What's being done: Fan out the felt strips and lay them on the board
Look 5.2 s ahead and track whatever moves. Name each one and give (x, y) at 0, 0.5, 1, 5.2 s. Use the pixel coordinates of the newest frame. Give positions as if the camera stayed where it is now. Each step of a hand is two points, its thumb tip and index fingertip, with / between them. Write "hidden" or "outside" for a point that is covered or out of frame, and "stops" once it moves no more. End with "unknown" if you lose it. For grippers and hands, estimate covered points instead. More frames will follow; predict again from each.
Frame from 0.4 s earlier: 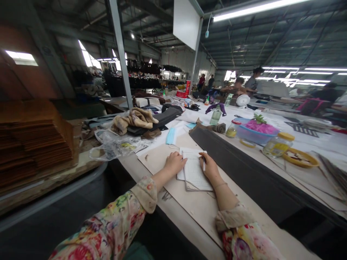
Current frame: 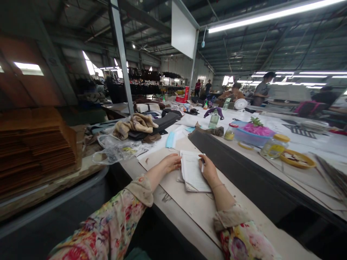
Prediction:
white paper notebook: (194, 173) (194, 172) (174, 156) (165, 150)
white pen: (203, 165) (199, 163) (195, 163) hidden
left hand: (182, 158)/(183, 157) (190, 165)/(189, 157) (170, 150)/(171, 145) (217, 182)/(220, 170)
right hand: (201, 161)/(199, 156) (199, 161)/(201, 153) (194, 163)/(194, 153) unknown

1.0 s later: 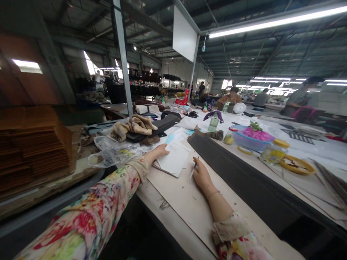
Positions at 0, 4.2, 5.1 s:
white paper notebook: (172, 160) (164, 152) (164, 152)
large stack of dark felt strips: (244, 181) hidden (220, 165)
left hand: (169, 154)/(170, 148) (217, 189)/(220, 176) (198, 175)/(201, 173)

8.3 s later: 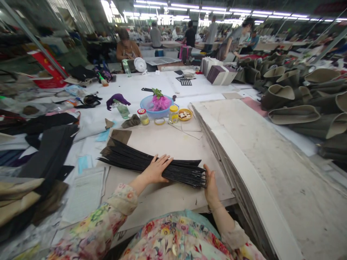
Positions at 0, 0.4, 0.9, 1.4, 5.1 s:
left hand: (168, 181)/(173, 159) (170, 182)/(173, 159) (166, 180)/(171, 160) (137, 170)/(142, 155) (117, 186)/(126, 180)
right hand: (217, 173)/(208, 165) (208, 168)/(202, 161) (174, 178)/(175, 161) (185, 173)/(181, 159) unknown

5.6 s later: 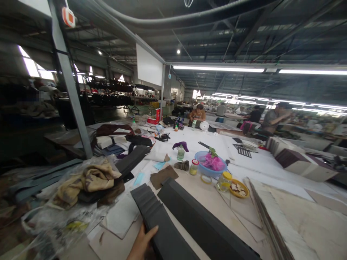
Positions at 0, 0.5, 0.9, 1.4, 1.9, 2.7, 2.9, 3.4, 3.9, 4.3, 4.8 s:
thin bundle of dark felt strips: (162, 230) (173, 250) (176, 256) (175, 258) (176, 255) (172, 248) (171, 249) (173, 253) (176, 257) stops
left hand: (156, 225)/(152, 215) (155, 232)/(151, 233) (143, 237)/(145, 236) (150, 232)/(152, 224) (149, 231)/(149, 222) (150, 219)/(149, 222) (150, 223)/(149, 224) (146, 227)/(146, 224) (146, 225)/(145, 224) (149, 223)/(148, 224) (146, 222)/(145, 219)

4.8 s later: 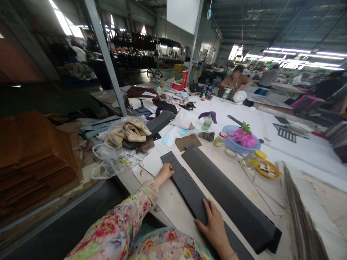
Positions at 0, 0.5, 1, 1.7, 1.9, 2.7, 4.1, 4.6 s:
thin bundle of dark felt strips: (195, 199) (194, 198) (195, 199) (195, 198) (195, 199) (193, 195) (194, 189) outside
left hand: (172, 172)/(171, 170) (173, 168)/(173, 168) (174, 169)/(174, 170) (171, 166)/(170, 165) (171, 166)/(171, 165) (169, 163)/(168, 160) (187, 178)/(187, 176) (279, 182)/(276, 177)

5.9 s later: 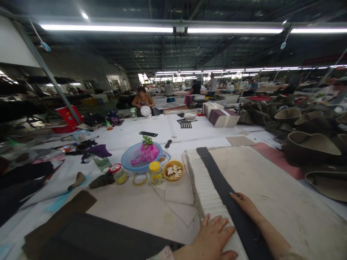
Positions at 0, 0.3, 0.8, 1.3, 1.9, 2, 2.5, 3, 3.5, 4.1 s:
thin bundle of dark felt strips: (229, 196) (226, 195) (215, 189) (177, 187) (177, 187) (177, 187) (177, 187) (177, 187) hidden hidden
left hand: outside/(238, 230) (204, 256)/(208, 226) unknown
right hand: (231, 193)/(232, 197) (231, 197)/(234, 199) (235, 198)/(241, 200) unknown

